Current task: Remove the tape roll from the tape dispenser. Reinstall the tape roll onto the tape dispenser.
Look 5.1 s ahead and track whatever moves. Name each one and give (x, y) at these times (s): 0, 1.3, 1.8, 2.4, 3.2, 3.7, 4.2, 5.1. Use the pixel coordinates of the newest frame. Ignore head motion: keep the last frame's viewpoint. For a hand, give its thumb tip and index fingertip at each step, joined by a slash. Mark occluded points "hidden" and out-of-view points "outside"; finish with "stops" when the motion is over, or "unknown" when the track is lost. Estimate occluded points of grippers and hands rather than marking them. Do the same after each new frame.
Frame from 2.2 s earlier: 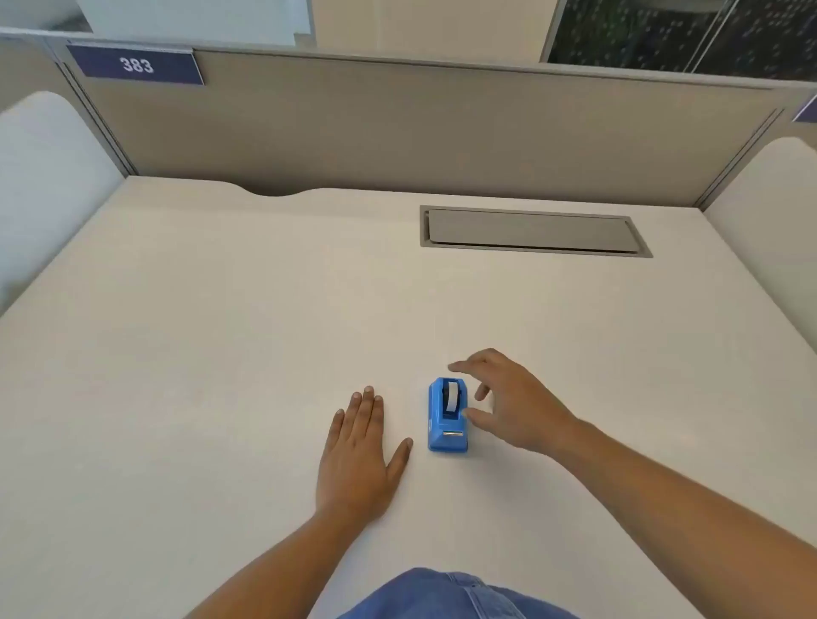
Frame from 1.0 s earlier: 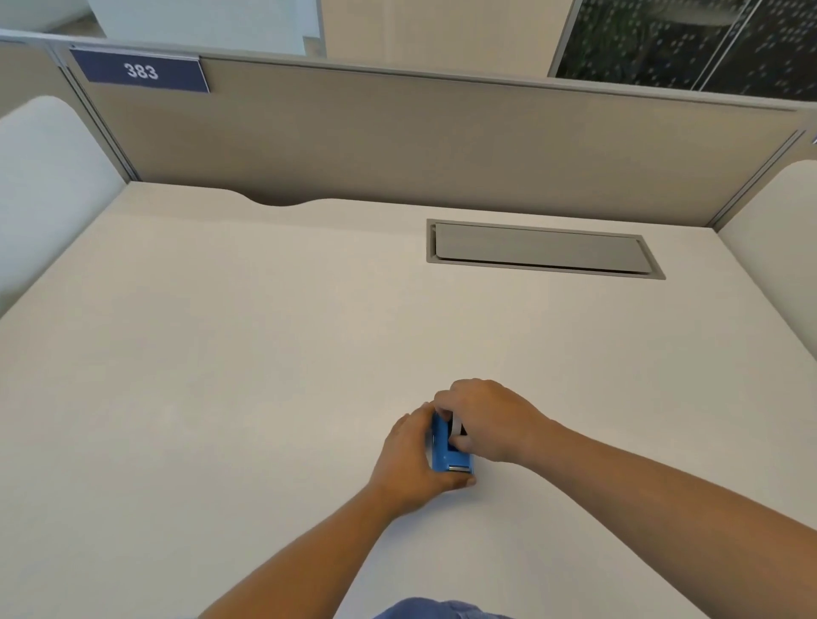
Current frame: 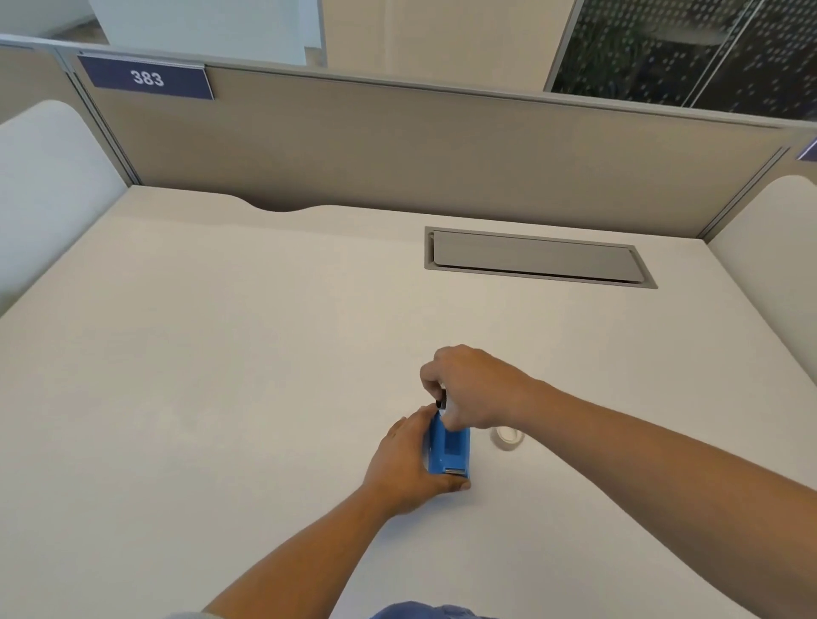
white tape roll: (444, 407) (504, 492) (528, 508) (524, 472) (507, 468) (504, 477) stops
clear tape roll: (507, 437) (507, 437) (507, 437) (507, 437) (507, 437) (508, 431) (507, 451) (488, 487)
black tape spindle: (440, 401) (484, 470) (491, 486) (470, 466) (464, 438) (459, 441) (464, 449) (468, 476)
left hand: (473, 482)/(446, 414) (498, 492)/(487, 470) (485, 488)/(483, 467) (457, 472)/(459, 442) (455, 448)/(456, 427) (450, 453)/(452, 430) (464, 464)/(458, 429) (457, 481)/(467, 469)
right hand: (451, 415)/(443, 404) (471, 514)/(477, 443) (490, 520)/(497, 451) (499, 484)/(512, 448) (492, 479)/(510, 450) (505, 442)/(494, 411) (503, 464)/(500, 420) (484, 504)/(482, 440)

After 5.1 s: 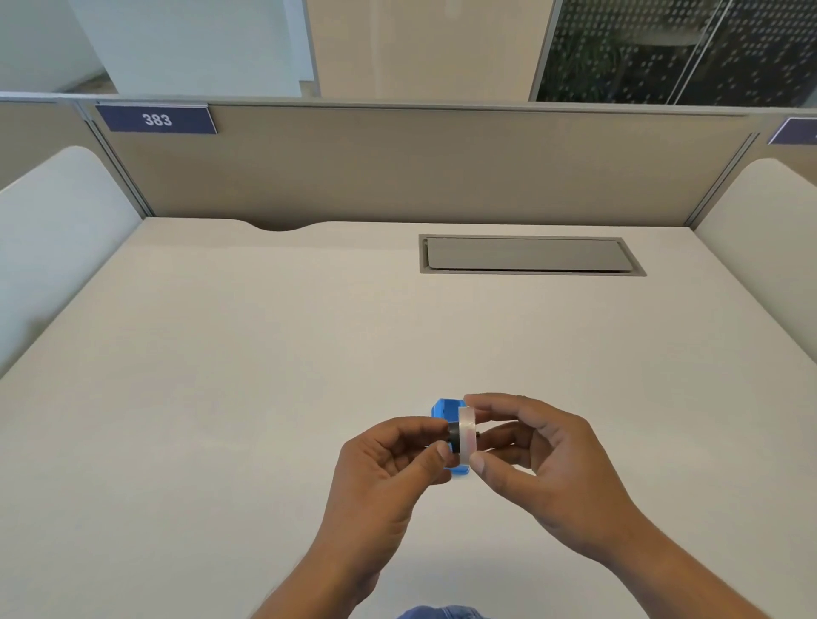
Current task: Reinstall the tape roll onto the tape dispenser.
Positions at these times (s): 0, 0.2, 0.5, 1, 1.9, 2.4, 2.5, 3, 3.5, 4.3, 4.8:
clear tape roll: (467, 435) (461, 439) (459, 432) (469, 410) (450, 405) (450, 407) (450, 408) (451, 404) (450, 408) stops
black tape spindle: (456, 437) (453, 439) (465, 433) (461, 411) (446, 409) (455, 411) (455, 412) (458, 408) (457, 412) stops
left hand: (447, 444)/(455, 432) (450, 441)/(456, 439) (445, 431)/(449, 432) (447, 409)/(453, 410) (433, 406)/(439, 407) (437, 409)/(442, 407) (438, 406)/(443, 405) (460, 454)/(431, 382) (458, 464)/(442, 392) stops
right hand: (470, 459)/(465, 403) (468, 462)/(471, 419) (475, 447)/(466, 426) (467, 409)/(466, 411) (464, 420)/(454, 399) (459, 424)/(452, 403) (457, 424)/(453, 402) (455, 419)/(454, 398) (457, 421)/(453, 400) (463, 425)/(449, 406) (459, 432)/(457, 398)

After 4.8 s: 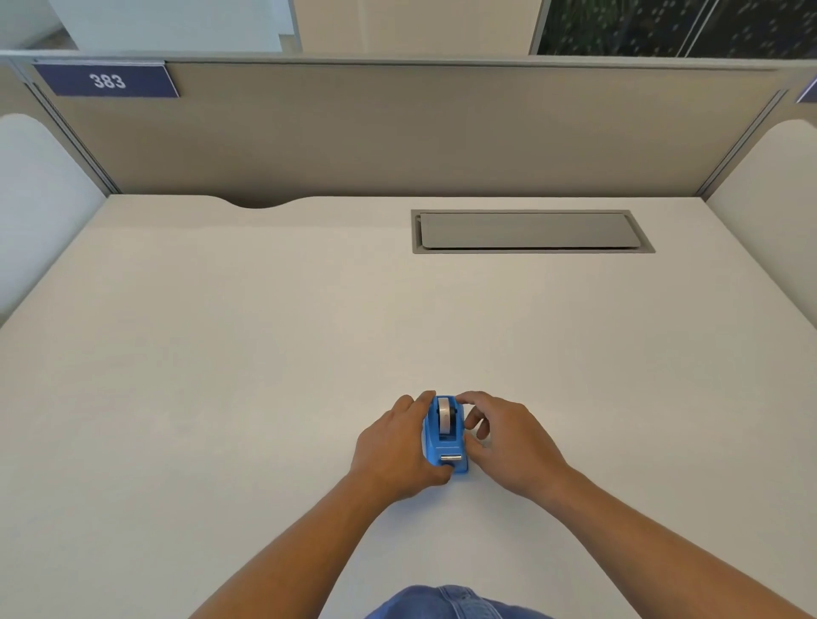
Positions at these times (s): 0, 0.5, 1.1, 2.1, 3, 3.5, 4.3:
left hand: (459, 466)/(433, 388) (455, 465)/(442, 412) (457, 468)/(437, 405) (463, 469)/(433, 388) (446, 466)/(427, 387) (445, 466)/(429, 389) (444, 469)/(429, 397)
right hand: (456, 433)/(453, 396) (446, 417)/(439, 416) (450, 403)/(452, 419) (447, 461)/(448, 467) (454, 487)/(454, 482) (460, 499)/(464, 494) (450, 473)/(471, 461)

